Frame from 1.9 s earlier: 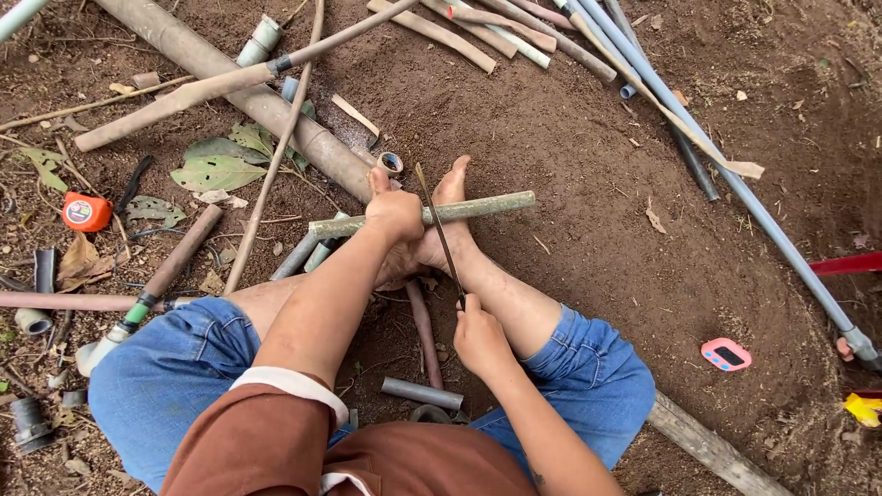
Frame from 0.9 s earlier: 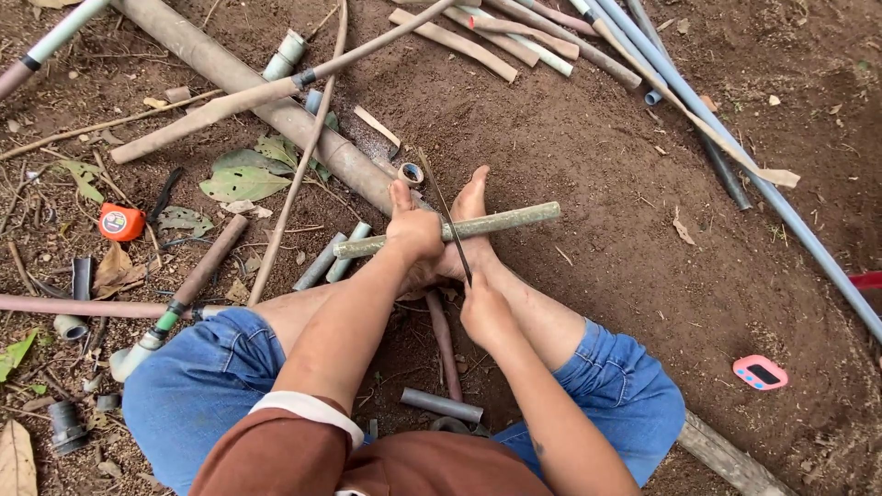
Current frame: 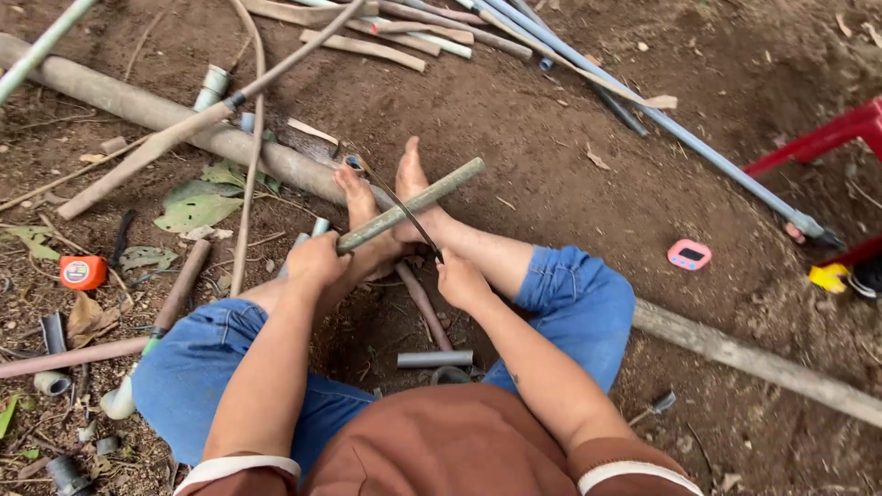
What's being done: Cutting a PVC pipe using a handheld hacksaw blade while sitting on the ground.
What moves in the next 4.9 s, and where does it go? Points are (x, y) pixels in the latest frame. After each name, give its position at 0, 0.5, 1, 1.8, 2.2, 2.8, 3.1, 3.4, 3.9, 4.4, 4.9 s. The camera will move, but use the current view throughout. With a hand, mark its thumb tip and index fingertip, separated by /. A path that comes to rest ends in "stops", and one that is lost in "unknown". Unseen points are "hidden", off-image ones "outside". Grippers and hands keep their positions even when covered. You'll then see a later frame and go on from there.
pale green PVC pipe: (397, 215) (397, 236) (384, 222) (367, 224) stops
handheld hacksaw: (409, 216) (410, 232) (398, 217) (387, 229) (396, 241) (378, 223) (363, 206) (364, 205) (372, 215) (378, 223) (382, 229)
left hand: (350, 259)/(338, 251) (345, 265)/(336, 256) (343, 248)/(332, 233) (362, 241)/(353, 237) (356, 241)/(348, 238) stops
right hand: (444, 267)/(446, 265) (444, 280)/(446, 270) (430, 267)/(432, 253) (421, 283)/(422, 282) (429, 296)/(431, 296) (409, 270)/(409, 270) (397, 257)/(398, 258) (401, 254)/(402, 255) (406, 262)/(407, 261) (411, 273)/(412, 275) (412, 278)/(414, 280)

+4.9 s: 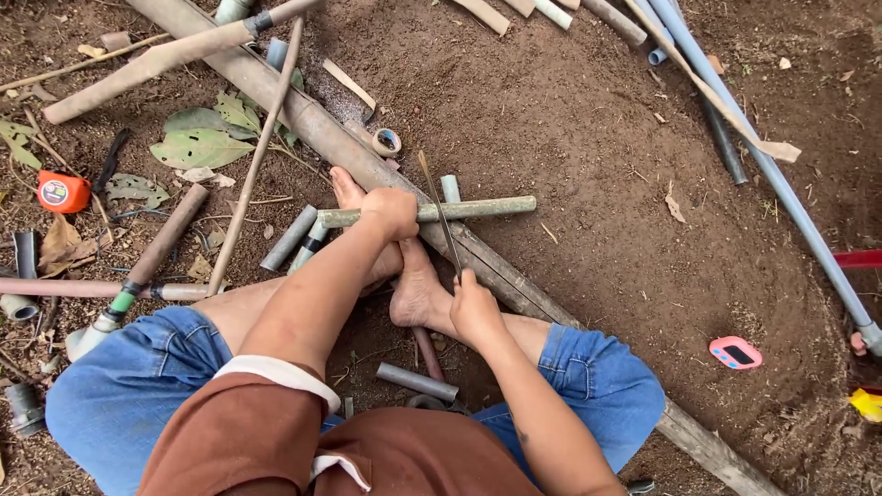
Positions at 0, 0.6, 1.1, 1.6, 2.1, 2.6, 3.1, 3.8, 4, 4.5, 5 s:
handheld hacksaw: (442, 219) (435, 199) (439, 208) (443, 221) (441, 224) (444, 232) (442, 232) (428, 197) stops
right hand: (457, 286)/(458, 286) (455, 267)/(456, 268) (455, 279)/(456, 275) (457, 291)/(457, 289) (458, 295)/(457, 293) (460, 302)/(461, 299) (456, 304)/(458, 300) (448, 267)/(448, 264) (447, 270)/(448, 269) stops

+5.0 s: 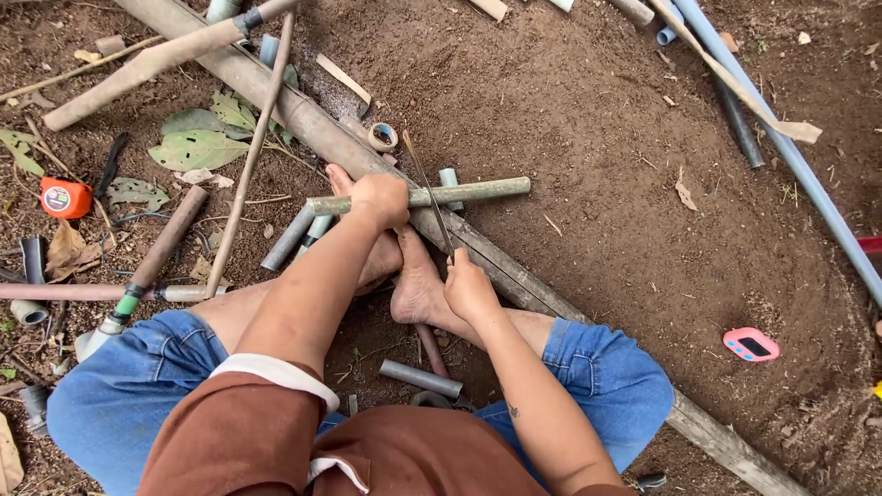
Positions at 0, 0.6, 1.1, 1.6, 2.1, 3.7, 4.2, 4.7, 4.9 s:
pale green PVC pipe: (419, 197) (425, 194) (448, 196) (444, 195) (416, 360) (416, 360) (416, 360) (422, 208) (412, 204)
handheld hacksaw: (431, 197) (449, 219) (478, 222) (475, 221) (457, 210) (457, 203) (454, 215) (448, 224) (446, 230)
left hand: (402, 218)/(391, 206) (404, 216)/(388, 202) (396, 233)/(375, 219) (396, 235)/(376, 204) outside (354, 327)/(395, 299) (392, 247)/(393, 229) (395, 211)/(380, 190) (393, 205)/(382, 188)
right hand: (452, 272)/(453, 270) (475, 289)/(477, 287) (495, 294)/(504, 282) (494, 290)/(503, 279) (475, 278)/(486, 263) (467, 281)/(471, 270) (460, 279)/(469, 277) (474, 292)/(462, 296) (474, 294)/(461, 304)

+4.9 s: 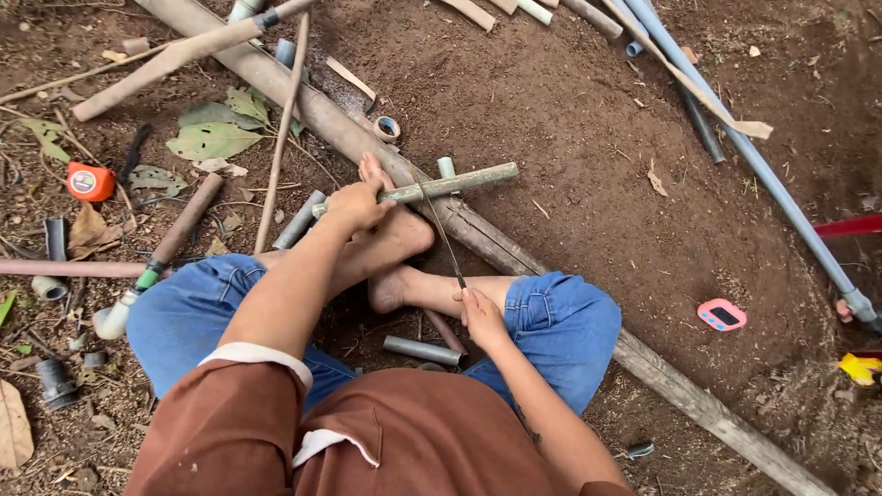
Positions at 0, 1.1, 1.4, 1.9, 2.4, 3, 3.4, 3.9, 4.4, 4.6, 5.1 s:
handheld hacksaw: (441, 231) (430, 187) (425, 189) (432, 191) (426, 188) (433, 207) (434, 211) (438, 216) (435, 207) (423, 180) (439, 206)
left hand: (392, 206)/(381, 192) (415, 226)/(403, 214) (409, 229)/(403, 216) (413, 220)/(385, 191) (405, 225)/(372, 175) (398, 221)/(378, 190) (396, 219)/(374, 184) (401, 217)/(380, 187) (401, 219)/(379, 185) (402, 220)/(382, 186) (398, 217)/(373, 173)
right hand: (467, 292)/(455, 303) (458, 249)/(462, 234) (456, 251)/(459, 241) (458, 259)/(462, 251) (454, 255)/(461, 244) (467, 273)/(475, 260) (462, 282)/(470, 269) (466, 283)/(471, 276) (459, 275)/(463, 272) (454, 248)/(455, 242) (471, 269)/(478, 264)

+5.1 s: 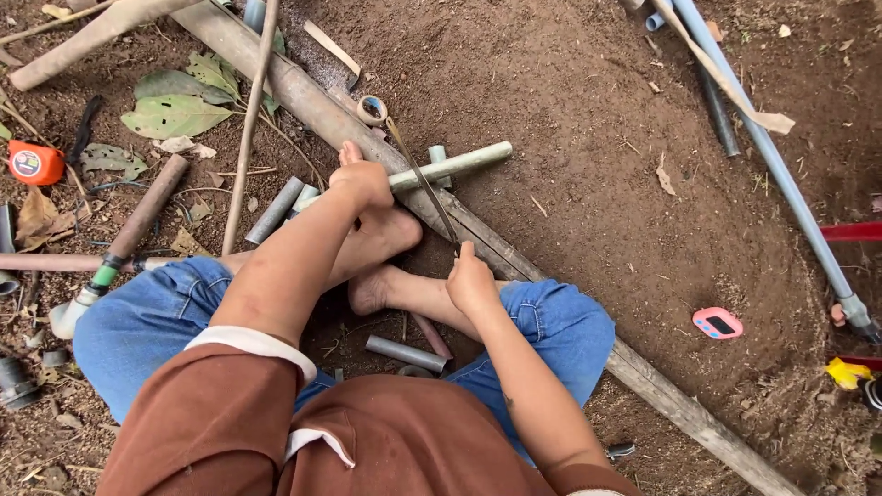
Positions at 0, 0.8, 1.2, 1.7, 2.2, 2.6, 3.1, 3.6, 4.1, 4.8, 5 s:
pale green PVC pipe: (405, 179) (411, 188) (422, 192) stops
handheld hacksaw: (427, 189) (428, 200) (455, 204) (442, 201) (439, 196) (440, 199) (439, 203) (439, 203) (444, 204) (439, 203) (434, 196)
left hand: (381, 198)/(353, 145) (386, 187)/(359, 153) (409, 208)/(391, 193) (405, 203)/(401, 186) (405, 209)/(398, 186) (402, 187)/(368, 159) (408, 196)/(384, 169) (425, 206)/(407, 182) (425, 208)/(406, 184) (422, 204)/(393, 197) (420, 206)/(392, 200)
right hand: (459, 261)/(466, 254) (443, 278)/(449, 271) (457, 277)/(456, 272) (461, 279)/(462, 262) (464, 272)/(468, 260) (463, 276)/(468, 264) (462, 281)/(466, 269) (459, 281)/(463, 268) (462, 282)/(466, 269) (461, 280)/(465, 272) (456, 272)/(461, 265)

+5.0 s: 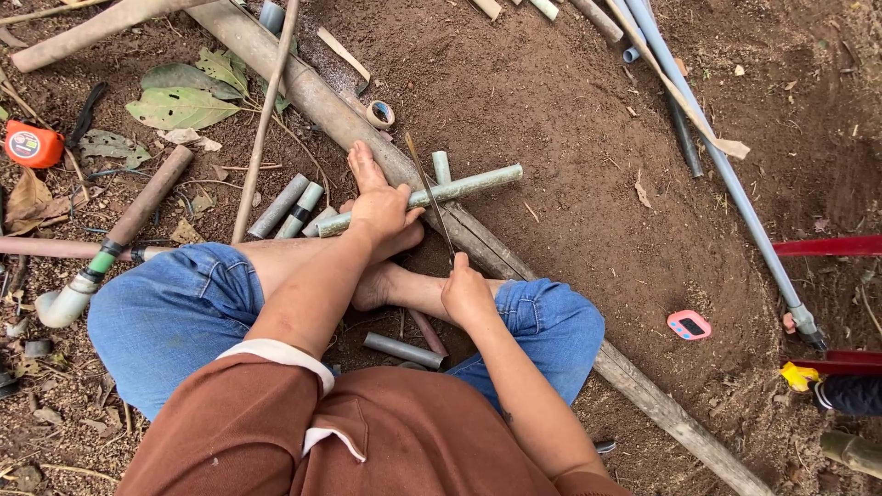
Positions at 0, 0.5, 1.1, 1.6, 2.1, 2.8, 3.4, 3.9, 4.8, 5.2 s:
handheld hacksaw: (433, 200) (432, 201) (433, 197) (425, 184) (424, 174) (436, 196) (436, 201) (433, 188) (426, 162) (440, 195)
left hand: (420, 209)/(392, 203) (421, 207)/(391, 200) (421, 208)/(399, 194) (410, 208)/(384, 167) (400, 200)/(372, 169) (405, 217)/(367, 173) (406, 228)/(373, 169) (398, 226)/(369, 173) (408, 224)/(369, 164) (407, 229)/(370, 170)
right hand: (454, 274)/(457, 267) (452, 277)/(458, 268) (453, 278)/(458, 268) (449, 262)/(455, 249) (447, 250)/(453, 234) (457, 276)/(462, 262) (456, 277)/(459, 271) (450, 268)/(453, 261) (451, 242)/(455, 230) (458, 273)/(460, 266)

